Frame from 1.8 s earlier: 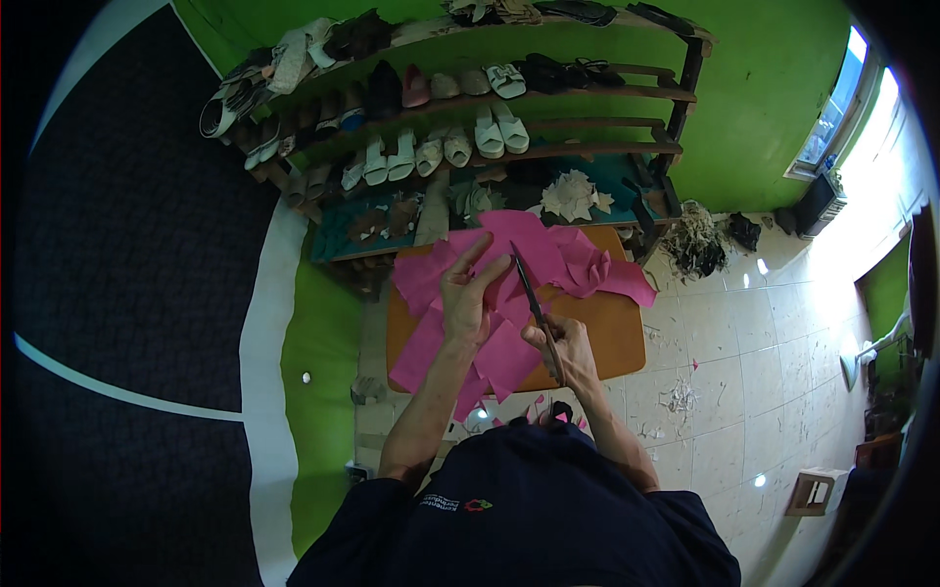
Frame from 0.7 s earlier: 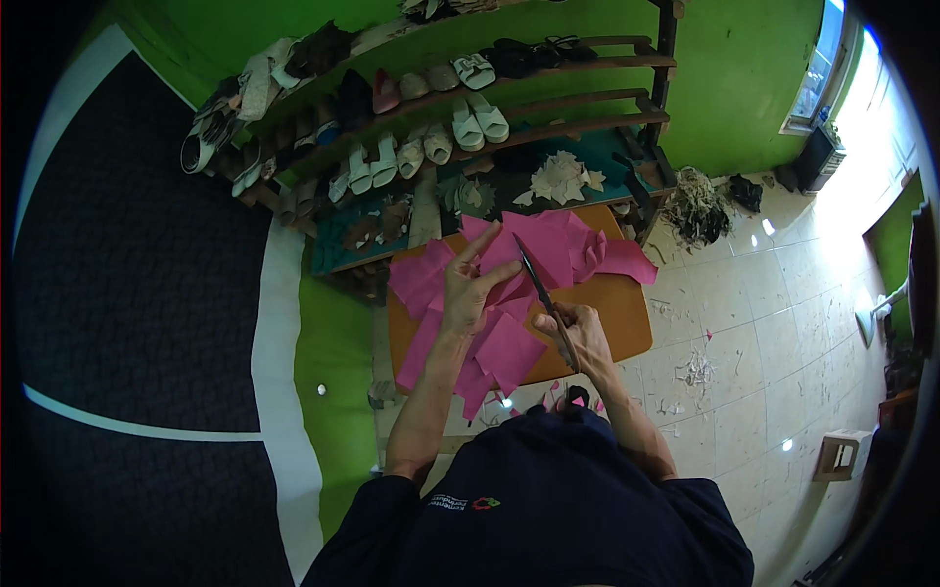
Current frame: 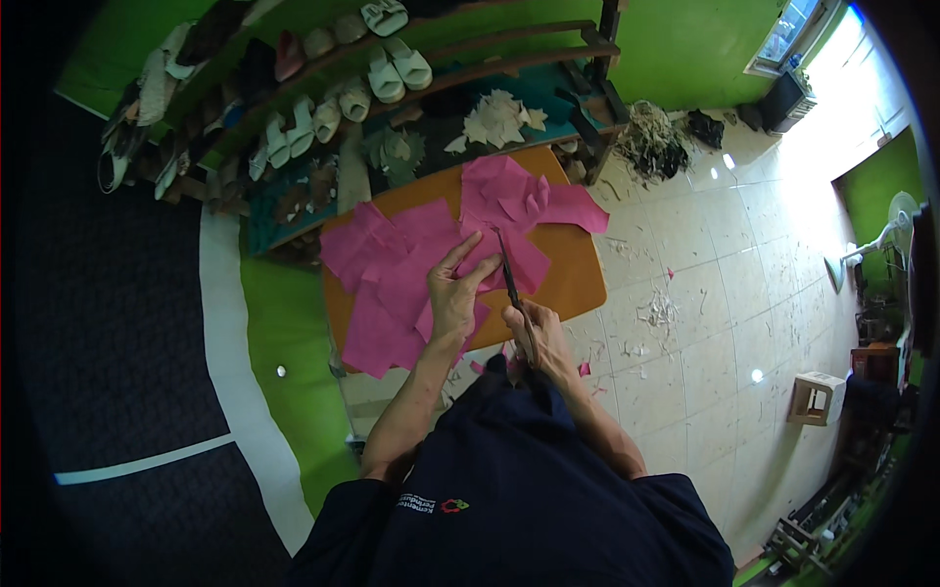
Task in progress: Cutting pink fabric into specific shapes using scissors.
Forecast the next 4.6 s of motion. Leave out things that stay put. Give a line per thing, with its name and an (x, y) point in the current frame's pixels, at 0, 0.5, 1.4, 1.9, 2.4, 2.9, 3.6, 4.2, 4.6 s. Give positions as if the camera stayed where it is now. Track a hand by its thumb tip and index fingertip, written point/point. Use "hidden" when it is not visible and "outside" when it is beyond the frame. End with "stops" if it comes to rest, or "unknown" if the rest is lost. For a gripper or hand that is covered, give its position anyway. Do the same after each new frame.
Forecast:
large dark scissors: (515, 299) (536, 297) (539, 286) (540, 288) (529, 278) (507, 314) (511, 298) stops
small pink fabric piece: (492, 255) (509, 255) (504, 258) (507, 265) (460, 271) (439, 292) (449, 241) (453, 242) (453, 233)
left hand: (493, 262)/(481, 234) (515, 267)/(499, 234) (517, 268)/(500, 233) (519, 277)/(507, 242) (459, 264)/(448, 250) (428, 299)/(423, 288) (476, 259)/(461, 236) stops
right hand: (501, 309)/(524, 333) (523, 303)/(544, 330) (528, 299)/(555, 320) (527, 294)/(555, 318) (517, 283)/(543, 304) (504, 329)/(522, 332) (505, 310)/(523, 324) (504, 306)/(532, 320) (507, 304)/(539, 321)

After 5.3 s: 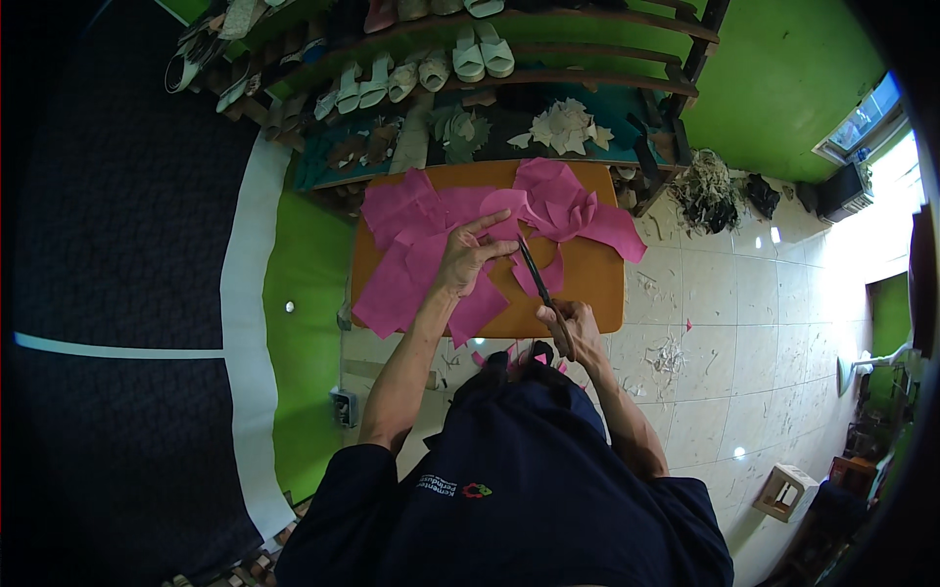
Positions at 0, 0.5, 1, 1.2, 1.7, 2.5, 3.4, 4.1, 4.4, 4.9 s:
small pink fabric piece: (502, 213) (513, 214) (516, 221) (519, 233) (530, 243) (527, 242) (524, 241) (526, 245) (526, 247) (524, 258)
left hand: (512, 250)/(509, 213) (517, 258)/(516, 216) (509, 259)/(516, 224) (504, 258)/(514, 227) (510, 267)/(523, 238) (514, 259)/(518, 229) (508, 252)/(512, 227) (514, 261)/(515, 226) (511, 257)/(510, 226) (508, 268)/(517, 232)

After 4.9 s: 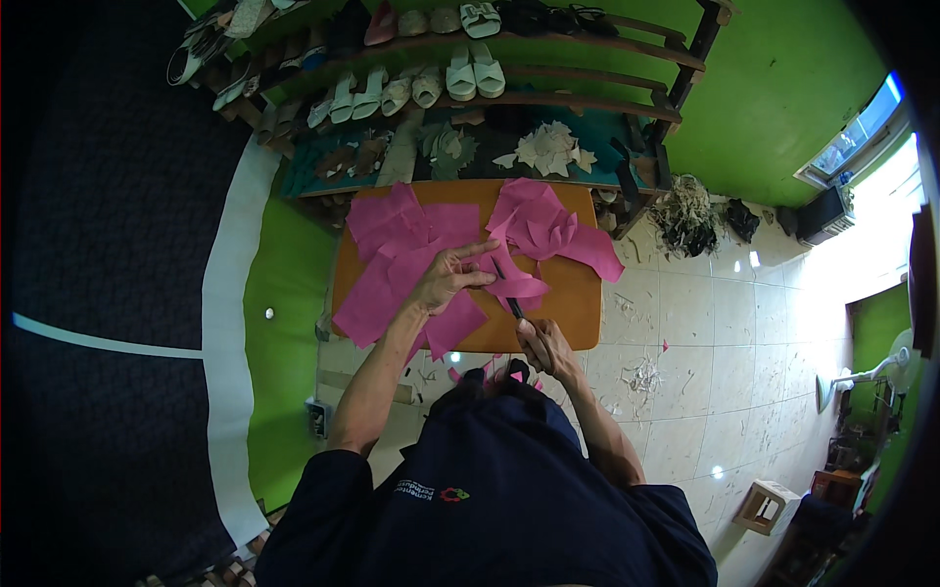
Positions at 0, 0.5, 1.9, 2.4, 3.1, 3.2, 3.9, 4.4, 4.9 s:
left hand: (490, 282)/(499, 248) (497, 279)/(496, 241) (492, 280)/(478, 246) (485, 271)/(477, 247) (491, 279)/(484, 259) (492, 281)/(485, 259) (489, 274)/(483, 251) stops
right hand: (515, 323)/(533, 348) (518, 322)/(536, 347) (507, 319)/(526, 345) (502, 325)/(521, 346) (501, 319)/(514, 336) (500, 315)/(513, 335) (499, 310)/(509, 326) (498, 306)/(518, 329) (497, 306)/(516, 331)

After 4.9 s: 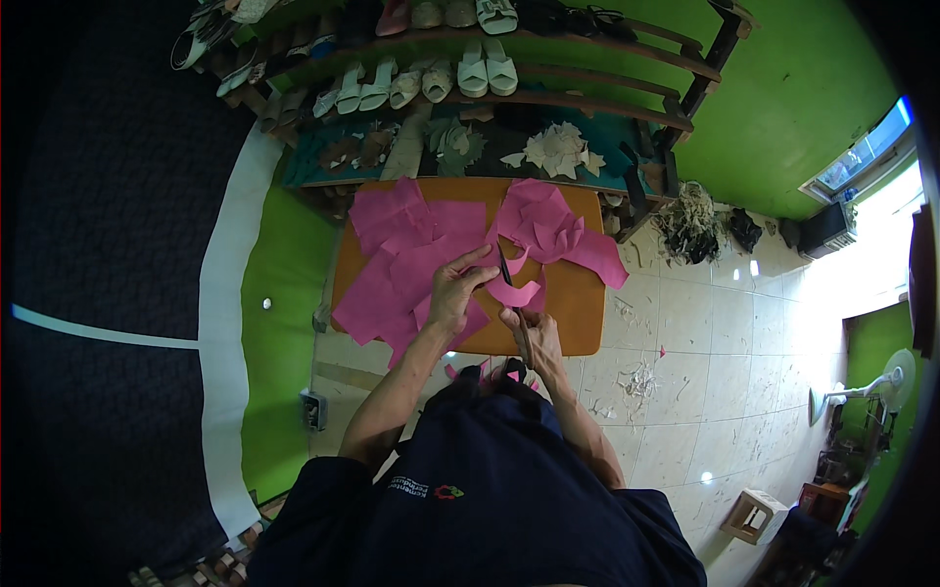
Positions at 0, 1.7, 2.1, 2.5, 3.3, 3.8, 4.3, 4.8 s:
large dark scissors: (515, 308) (556, 380) (567, 383) (577, 360) (589, 331) (572, 301) (527, 313) (526, 303)
small pink fabric piece: (502, 286) (534, 292) hidden hidden (562, 294) stops
curved pink fabric piece: (536, 301) (536, 301) (535, 295) (543, 323) (548, 325) (528, 300) (484, 243) (488, 242)
left hand: (493, 273)/(489, 249) (524, 294)/(530, 268) (513, 302)/(519, 281) (520, 346)/(536, 327) (530, 307)/(545, 348) (522, 318)/(526, 301) (499, 257)/(489, 231) (513, 263)/(501, 230)
right hand: (502, 311)/(520, 336) (545, 383)/(548, 404) (558, 384)/(561, 406) (566, 361)/(569, 390) (551, 342)/(568, 347) (541, 319)/(553, 320) (516, 321)/(519, 334) (509, 308)/(522, 329)

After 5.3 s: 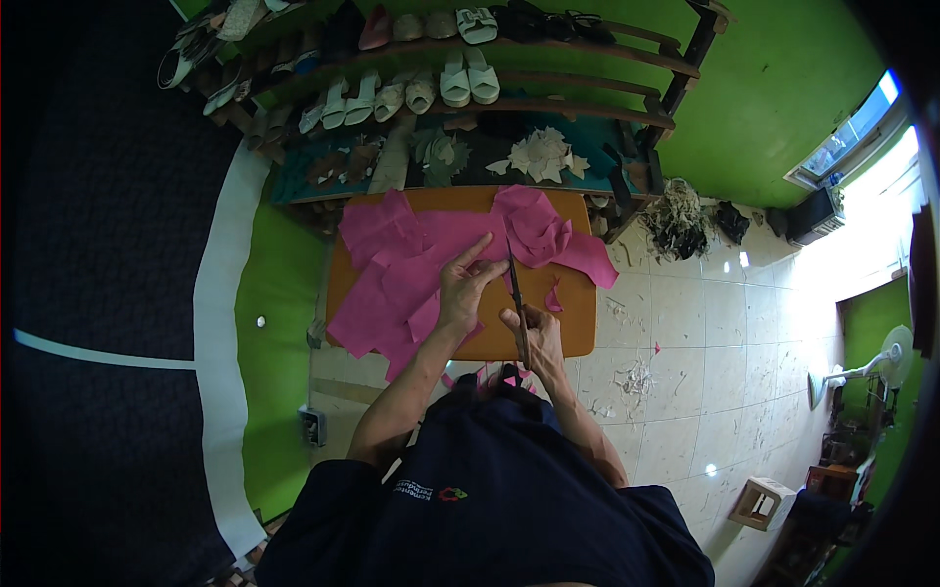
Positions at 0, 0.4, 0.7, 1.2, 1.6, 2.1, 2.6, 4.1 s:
curved pink fabric piece: (477, 247) (475, 242) (483, 248) (476, 248) (478, 251) (473, 255) (475, 262) (476, 278)
left hand: (504, 269)/(492, 237) (496, 253)/(483, 224) (503, 268)/(493, 239) (499, 265)/(488, 235) (505, 273)/(494, 244) (496, 270)/(488, 242) (504, 280)/(497, 254) (492, 286)/(488, 258)

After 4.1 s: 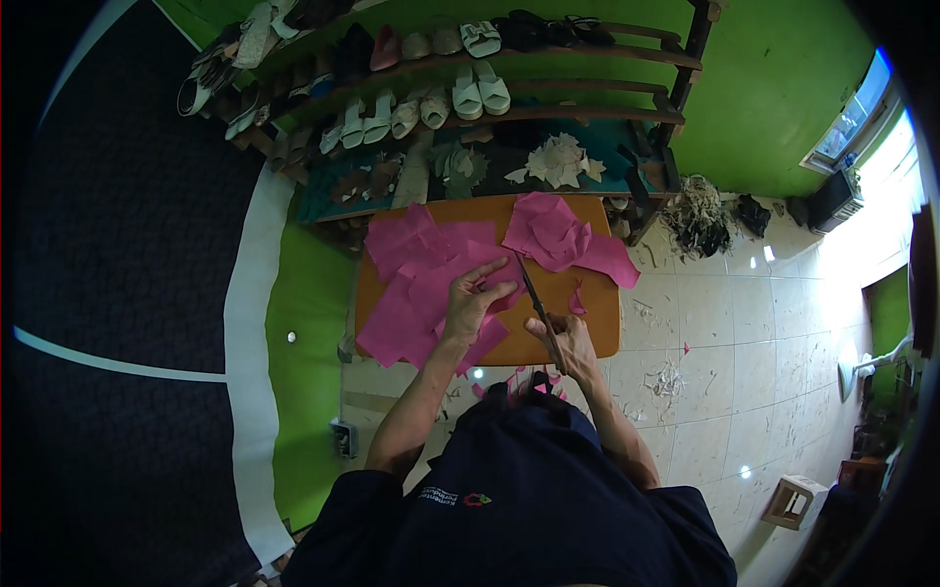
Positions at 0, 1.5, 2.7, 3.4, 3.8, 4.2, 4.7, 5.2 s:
large dark scissors: (540, 314) (543, 329) (544, 338) (545, 337) (538, 333) (527, 330) (527, 312) (527, 311)
curved pink fabric piece: (496, 282) (501, 307) (506, 326) (490, 305) (482, 280) (475, 248) stops
left hand: (513, 288)/(507, 262) (512, 308)/(509, 278) (512, 329)/(515, 298) (469, 308)/(461, 300) (483, 305)/(482, 288) (495, 272)/(483, 248) (506, 276)/(492, 243) (506, 274)/(492, 242)
right hand: (526, 324)/(554, 344) (528, 340)/(551, 357) (532, 352)/(556, 368) (534, 347)/(557, 369) (529, 351)/(552, 368) (516, 350)/(531, 363) (512, 323)/(529, 339) (512, 322)/(531, 338)

